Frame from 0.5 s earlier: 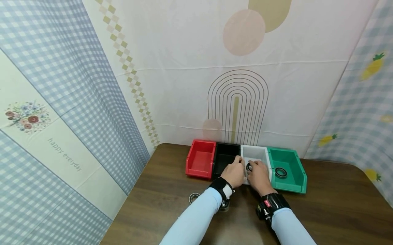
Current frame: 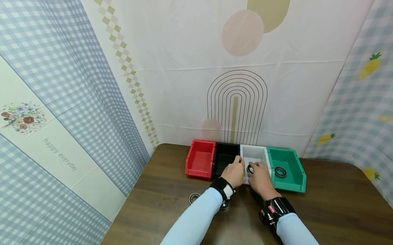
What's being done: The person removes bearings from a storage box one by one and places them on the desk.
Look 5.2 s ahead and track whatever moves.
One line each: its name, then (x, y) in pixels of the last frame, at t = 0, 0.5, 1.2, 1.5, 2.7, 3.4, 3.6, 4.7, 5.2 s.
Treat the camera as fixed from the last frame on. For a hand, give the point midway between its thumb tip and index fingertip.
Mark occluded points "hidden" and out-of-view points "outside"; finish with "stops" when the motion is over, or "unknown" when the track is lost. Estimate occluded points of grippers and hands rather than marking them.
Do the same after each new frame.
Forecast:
black and silver ball bearing: (251, 169) (252, 174) (253, 182) (254, 184) (253, 196) (252, 202) stops
right hand: (251, 168) (252, 173) (253, 181) (254, 183) (252, 194) (252, 201) (252, 204) stops

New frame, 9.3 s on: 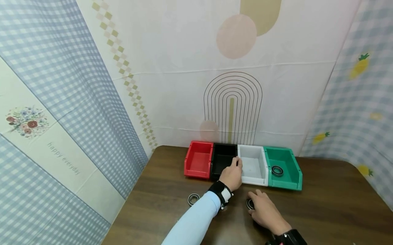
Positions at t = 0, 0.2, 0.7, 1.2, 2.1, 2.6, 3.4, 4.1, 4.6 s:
left hand: (242, 164) (242, 164) (243, 164) (243, 165) (248, 175) (247, 180) (268, 175) (273, 168) (273, 170)
right hand: (249, 204) (248, 204) (248, 204) (248, 200) (259, 188) (262, 189) (274, 195) (278, 197) (278, 196)

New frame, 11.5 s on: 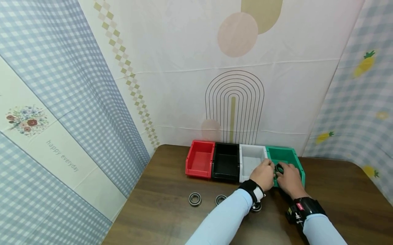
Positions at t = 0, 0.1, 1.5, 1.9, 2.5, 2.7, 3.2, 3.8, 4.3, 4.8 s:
black and silver ball bearing: (279, 169) (280, 169) (285, 198) (285, 204) stops
left hand: (275, 171) (275, 170) (273, 177) stops
right hand: (280, 167) (280, 167) (283, 195) (283, 201) (284, 201) (285, 203) stops

